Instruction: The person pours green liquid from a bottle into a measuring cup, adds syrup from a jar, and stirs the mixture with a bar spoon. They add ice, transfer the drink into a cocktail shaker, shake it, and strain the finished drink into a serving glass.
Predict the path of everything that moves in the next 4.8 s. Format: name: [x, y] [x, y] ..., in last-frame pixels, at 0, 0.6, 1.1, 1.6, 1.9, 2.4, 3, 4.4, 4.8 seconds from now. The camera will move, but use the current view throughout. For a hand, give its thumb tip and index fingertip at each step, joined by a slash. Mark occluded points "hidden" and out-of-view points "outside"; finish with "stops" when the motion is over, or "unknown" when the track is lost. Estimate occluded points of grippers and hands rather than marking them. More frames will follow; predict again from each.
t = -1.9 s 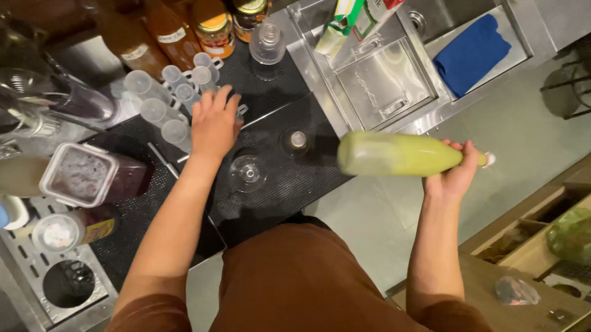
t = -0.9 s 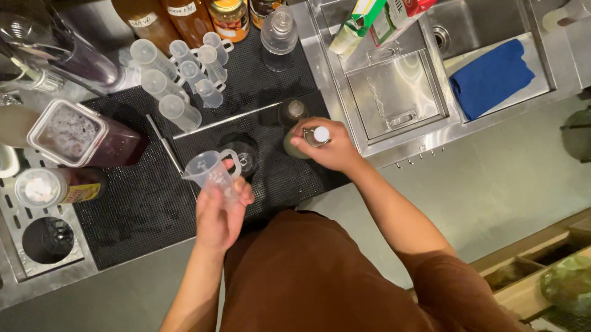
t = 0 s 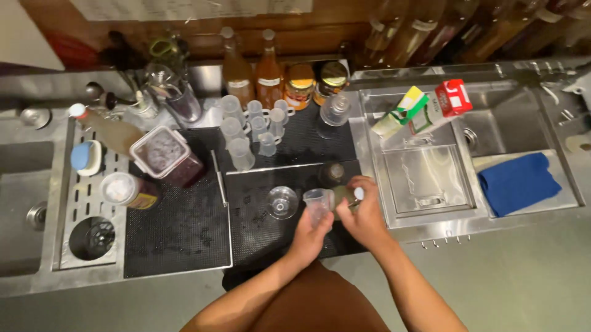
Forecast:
swing-top glass bottle of green liquid: [345, 197] [324, 213] [330, 206] [341, 202] [338, 202] [321, 202] [351, 221] [373, 215] [375, 217]
clear plastic measuring cup: [318, 205] [292, 222] [236, 215] [240, 213] [236, 210] [207, 211] [260, 211] [271, 220] [271, 222]
left hand: [328, 215]/[327, 205] [307, 236]/[299, 221] [250, 228]/[244, 210] [238, 238]/[240, 207] [227, 222]/[241, 207] [198, 221]/[217, 209] [263, 228]/[263, 203] [274, 236]/[263, 208] [274, 236]/[263, 209]
right hand: [343, 200]/[356, 184] [340, 203]/[344, 193] [376, 204]/[381, 195] [377, 212]/[373, 205] [369, 210]/[369, 201] [300, 221]/[334, 196] [314, 232]/[338, 205] [382, 214]/[388, 207] [381, 213]/[391, 208]

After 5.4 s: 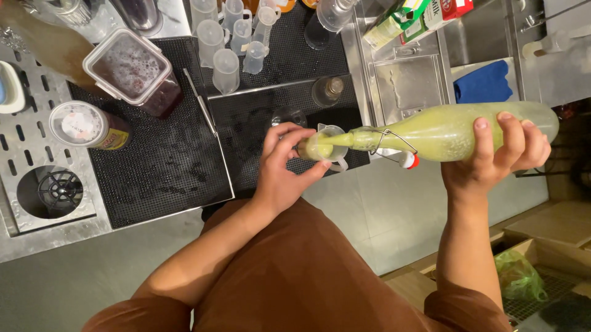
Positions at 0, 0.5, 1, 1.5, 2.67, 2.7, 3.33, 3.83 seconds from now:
swing-top glass bottle of green liquid: [451, 132] [452, 132] [444, 131] [415, 138] [394, 124] [392, 122] [385, 112] hidden
clear plastic measuring cup: [322, 146] [324, 145] [324, 144] [322, 146] [317, 135] [319, 135] [264, 122] hidden
left hand: [326, 162]/[313, 132] [326, 162]/[313, 131] [326, 163]/[312, 132] [325, 163]/[311, 132] [315, 149]/[312, 125] [316, 149]/[314, 124] [267, 127]/[255, 117] unknown
right hand: [448, 124]/[479, 122] [449, 125]/[481, 122] [443, 127]/[472, 120] [413, 137]/[446, 119] [373, 138]/[391, 116] [369, 136]/[385, 115] [417, 123]/[443, 90] outside

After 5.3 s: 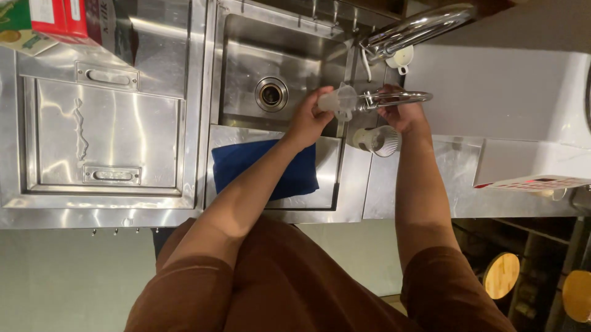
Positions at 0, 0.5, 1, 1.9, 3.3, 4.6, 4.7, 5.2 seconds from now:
clear plastic measuring cup: [338, 101] [328, 101] [329, 102] [326, 102] outside outside outside outside
left hand: [332, 113]/[330, 88] [327, 112]/[325, 88] [331, 112]/[328, 89] [329, 112]/[326, 89] outside outside outside outside
right hand: [393, 84]/[386, 87] [389, 86]/[382, 88] [387, 86]/[379, 87] [391, 81]/[382, 83] outside outside outside outside

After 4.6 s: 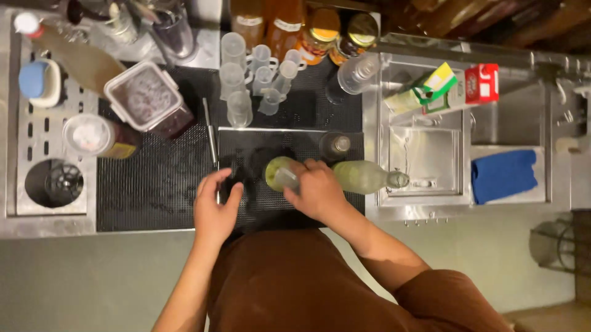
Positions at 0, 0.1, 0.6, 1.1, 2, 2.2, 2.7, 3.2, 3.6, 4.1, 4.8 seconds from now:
clear plastic measuring cup: [290, 179] [308, 178] [342, 188] [336, 181] [340, 172] stops
glass jar of dark syrup: [355, 39] [355, 39] [384, 39] [378, 38] [350, 84] [272, 162] [230, 175] [223, 164] [216, 164] [214, 157] [223, 169]
gold jar lid: [363, 29] [363, 29] [395, 33] [388, 35] [335, 84] [258, 162] [225, 173] [210, 159] [205, 160] [206, 149] [239, 141]
left hand: [241, 188]/[230, 174] [268, 147]/[256, 128] [382, 53]/[402, 11] [380, 41]/[401, 25] [342, 110]/[349, 43] [263, 182]/[264, 128] [222, 188]/[226, 149] [227, 173]/[216, 142] [223, 167]/[222, 138] [220, 164]/[209, 133] [214, 189]/[208, 134]
right hand: [288, 191]/[292, 164] [305, 189]/[311, 161] [340, 197]/[359, 174] [336, 189]/[355, 169] [336, 205]/[352, 197] [313, 211]/[320, 220] [214, 186]/[224, 154] [192, 161]/[203, 137] [192, 162]/[189, 145] [188, 153]/[204, 124] [238, 131]/[233, 116]

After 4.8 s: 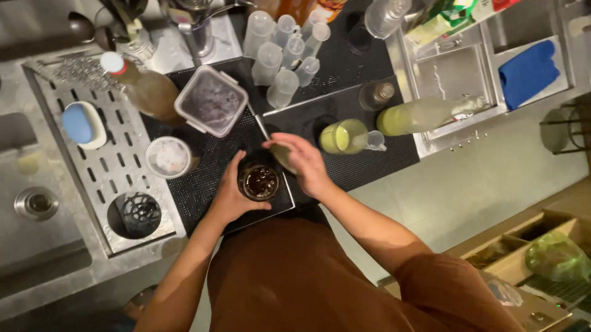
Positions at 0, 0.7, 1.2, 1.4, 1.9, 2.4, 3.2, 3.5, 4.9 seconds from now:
clear drinking glass: [344, 137] [344, 137] [344, 137] [344, 137] [365, 139] [361, 177] [210, 261] [224, 235] [223, 229]
gold jar lid: [283, 157] [305, 176] stops
long black spoon: [100, 39] [22, 31] [195, 166] [275, 228] [489, 172] [480, 141] [263, 199] [275, 182] [283, 175]
left hand: [269, 207]/[243, 156] [72, 23]/[52, 22] outside [165, 221]/[190, 209] [376, 167]/[343, 127] [372, 192]/[351, 160] [235, 263]/[189, 251] [245, 239]/[203, 226] [243, 235]/[201, 221]
right hand: [291, 154]/[274, 136] [316, 167]/[318, 163] [291, 194]/[283, 186] [308, 256]/[287, 188] [481, 174]/[461, 173] [499, 136]/[489, 135] [267, 195]/[266, 196] [283, 167]/[279, 176] [300, 157]/[292, 167]

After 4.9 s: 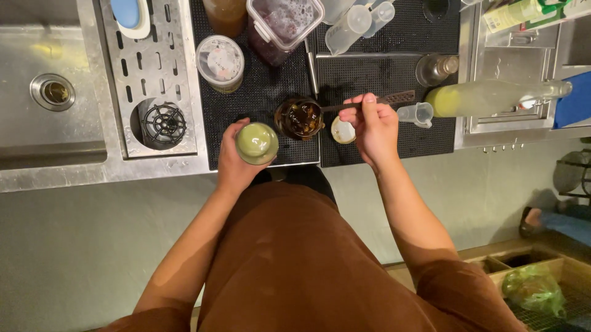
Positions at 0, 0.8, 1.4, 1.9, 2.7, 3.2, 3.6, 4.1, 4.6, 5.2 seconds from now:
clear drinking glass: [257, 143] [258, 140] [258, 142] [259, 143] [257, 141] [256, 141] [257, 139] [266, 132] [263, 138] [262, 137]
long black spoon: [351, 105] [345, 100] [348, 104] [352, 101] [353, 112] [347, 108] [346, 106] [352, 118] [301, 166] [303, 171]
left hand: [275, 156]/[241, 124] [277, 153]/[242, 122] [277, 154]/[242, 123] [277, 156]/[242, 124] [277, 155]/[242, 124] [277, 155]/[242, 124] [276, 155]/[238, 115] [280, 150]/[254, 110] [276, 155]/[249, 113] [274, 156]/[247, 115]
right hand: [370, 95]/[355, 103] [347, 93]/[333, 104] [355, 94]/[342, 104] [359, 93]/[346, 101] [365, 104]/[353, 111] [354, 99]/[342, 108] [362, 95]/[348, 103] [369, 110]/[353, 114] [297, 168]/[292, 164] [300, 172]/[294, 169]

